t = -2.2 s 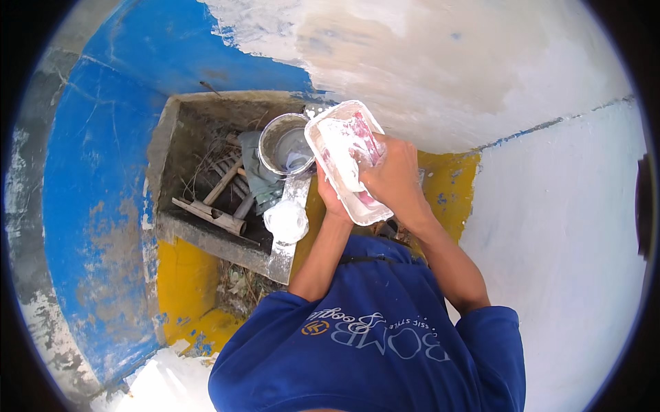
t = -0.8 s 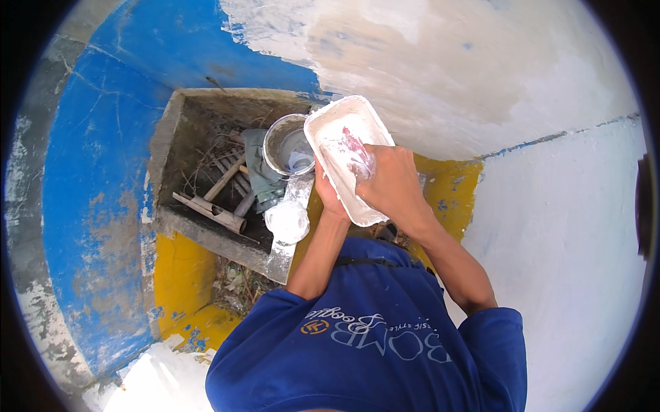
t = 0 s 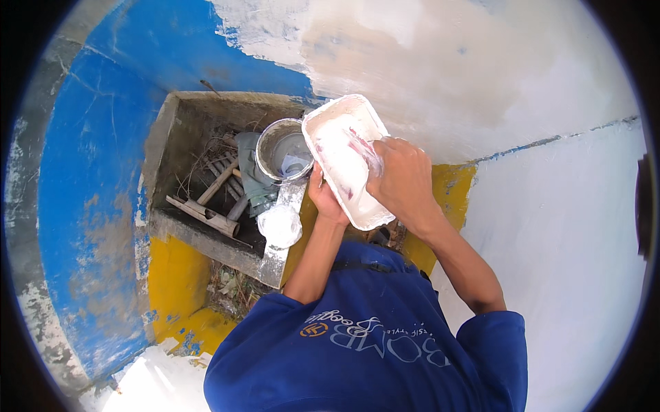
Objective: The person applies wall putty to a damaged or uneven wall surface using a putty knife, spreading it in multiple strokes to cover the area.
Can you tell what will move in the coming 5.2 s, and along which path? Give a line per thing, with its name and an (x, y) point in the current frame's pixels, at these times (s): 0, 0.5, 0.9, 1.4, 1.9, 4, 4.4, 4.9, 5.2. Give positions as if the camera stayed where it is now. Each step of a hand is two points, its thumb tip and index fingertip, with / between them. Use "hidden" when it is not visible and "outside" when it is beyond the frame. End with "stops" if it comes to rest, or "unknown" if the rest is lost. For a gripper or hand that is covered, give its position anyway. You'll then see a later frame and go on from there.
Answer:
red putty knife: (362, 150) (361, 153) (350, 150) (349, 142) (351, 141) (352, 145) (355, 143) (366, 134) (369, 157)
right hand: (378, 169)/(375, 149) (374, 176)/(376, 157) (365, 174)/(364, 157) (362, 169)/(361, 140) (363, 170)/(361, 147) (365, 168)/(364, 152) (364, 170)/(365, 153) (381, 157)/(374, 136) (379, 175)/(379, 160)

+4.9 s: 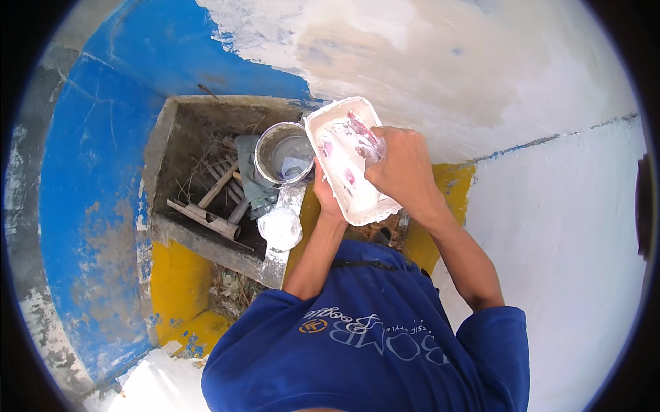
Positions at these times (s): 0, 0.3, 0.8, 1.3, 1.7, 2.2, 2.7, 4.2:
pink rectangular putty tray: (352, 162) (352, 155) (350, 162) (345, 162) (345, 160) (344, 158) hidden (333, 135)
red putty knife: (361, 138) (365, 160) (353, 152) (351, 156) (352, 146) (349, 146) (348, 145) (332, 134)
right hand: (377, 161)/(369, 140) (376, 178)/(375, 163) (369, 175)/(365, 154) (365, 174)/(363, 159) (364, 169)/(364, 155) (362, 169)/(360, 149) (359, 173)/(360, 155) (346, 153)/(346, 134)

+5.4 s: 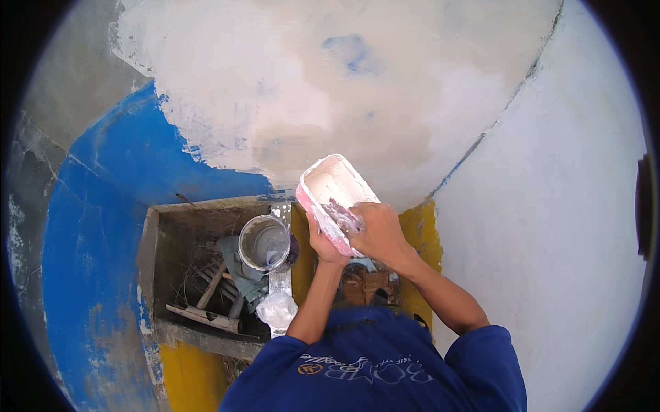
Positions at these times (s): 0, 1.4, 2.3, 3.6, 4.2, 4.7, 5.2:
pink rectangular putty tray: (338, 204) (349, 202) (315, 213) (308, 225) (308, 252) (284, 285) (271, 299)
red putty knife: (341, 216) (344, 215) (321, 210) (307, 221) (325, 176) (299, 124) (282, 122)
left hand: (306, 214)/(327, 192) (314, 210)/(335, 185) (280, 219)/(302, 196) (271, 231)/(292, 207) (276, 258)/(293, 238) (257, 295)/(268, 277) (250, 313)/(255, 293)
right hand: (353, 227)/(352, 215) (364, 219)/(361, 208) (325, 214)/(325, 212) (312, 230)/(313, 226) (348, 183)/(338, 180) (304, 143)/(305, 136) (278, 125)/(279, 127)

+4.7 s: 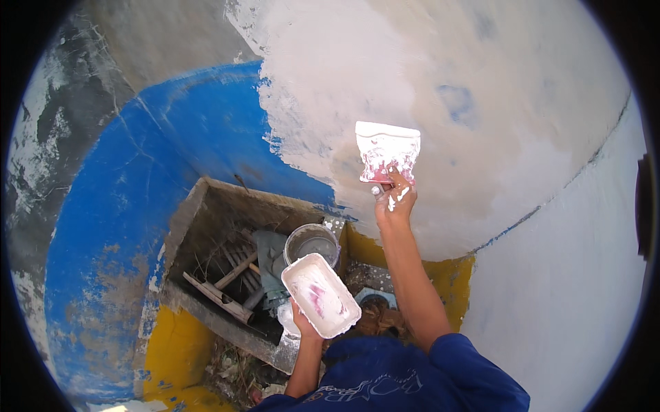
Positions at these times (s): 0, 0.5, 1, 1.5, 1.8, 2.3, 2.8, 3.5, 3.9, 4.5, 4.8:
pink rectangular putty tray: (321, 296) (301, 305) (304, 302) (303, 299) (299, 298) (295, 301) (295, 295) (297, 296) (298, 298) (301, 293) (304, 293)
red putty knife: (388, 152) (370, 145) (367, 137) (390, 93) (345, 170) (357, 162) (359, 110) (392, 93) (354, 188) (366, 95) (376, 142)
left hand: (291, 297)/(307, 284) (276, 311)/(288, 294) (276, 307)/(291, 290) (277, 304)/(292, 288) (274, 303)/(289, 287) (269, 307)/(284, 290) (270, 299)/(284, 284) (272, 299)/(286, 285) (273, 303)/(288, 287) (274, 298)/(290, 283) (279, 297)/(295, 282)
right hand: (388, 171)/(389, 165) (366, 146)/(366, 148) (373, 135)/(366, 141) (397, 94)/(391, 100) (353, 163)/(352, 172) (361, 163)/(356, 168) (363, 111)/(361, 123) (407, 97)/(399, 97) (354, 189)/(351, 192) (374, 94)/(371, 103) (390, 140)/(381, 143)

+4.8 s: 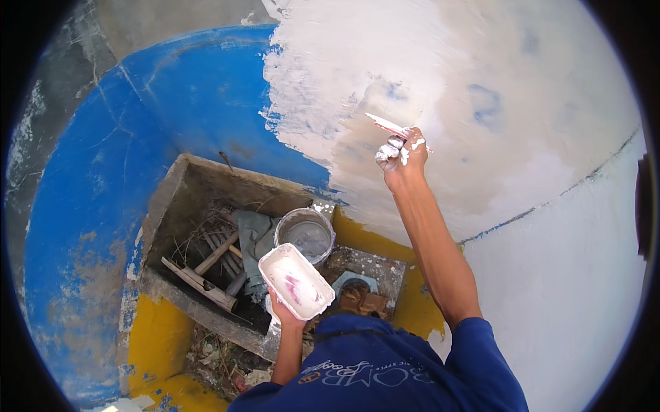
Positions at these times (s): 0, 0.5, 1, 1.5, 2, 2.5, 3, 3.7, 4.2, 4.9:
pink rectangular putty tray: (296, 281) (300, 280) (299, 281) (301, 279) (302, 282) (326, 261) (348, 254) (326, 273) (316, 285) (313, 288)
red putty knife: (395, 130) (394, 148) (411, 73) (428, 95) (417, 169) (362, 251) (357, 254) (349, 109) (357, 99) (372, 94)
left hand: (269, 286)/(286, 269) (273, 284)/(290, 268) (271, 285)/(288, 269) (273, 281)/(291, 265) (274, 282)/(292, 268) (289, 265)/(311, 243) (311, 255)/(336, 237) (296, 278)/(312, 259) (288, 293)/(301, 274) (286, 296)/(299, 277)
right hand: (409, 130)/(401, 131) (400, 148)/(397, 151) (421, 74)/(418, 84) (449, 99)/(447, 111) (430, 177)/(426, 163) (363, 257)/(362, 249) (358, 266)/(360, 256) (353, 123)/(353, 115) (368, 135)/(368, 132) (376, 132)/(379, 128)

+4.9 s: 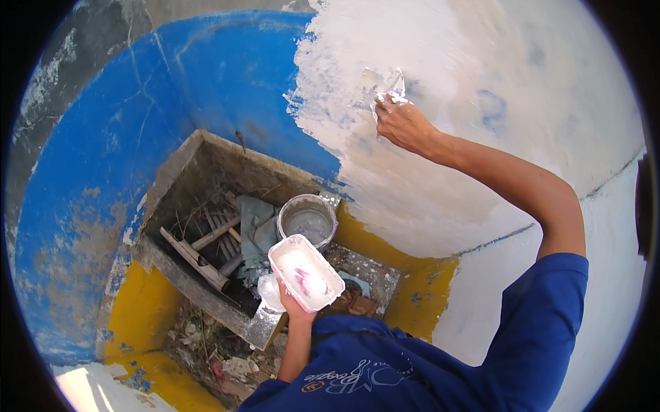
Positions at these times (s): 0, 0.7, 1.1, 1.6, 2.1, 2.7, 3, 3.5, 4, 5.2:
pink rectangular putty tray: (306, 273) (291, 262) (288, 258) (284, 254) (281, 252) (281, 260) (280, 259) (282, 258) stops
red putty knife: (390, 91) (392, 144) (363, 101) (390, 97) (386, 116) (370, 177) (363, 153) (390, 96) (377, 140) (380, 117)
left hand: (278, 278)/(294, 261) (263, 263)/(280, 249) unknown
right hand: (389, 126)/(392, 123) (391, 160)/(396, 144) (364, 114)/(375, 114) (371, 106)/(382, 104) (388, 128)/(394, 119) (379, 178)/(375, 178) (360, 152)/(358, 157) (401, 92)/(398, 99) (382, 146)/(378, 145) (389, 127)/(385, 124)

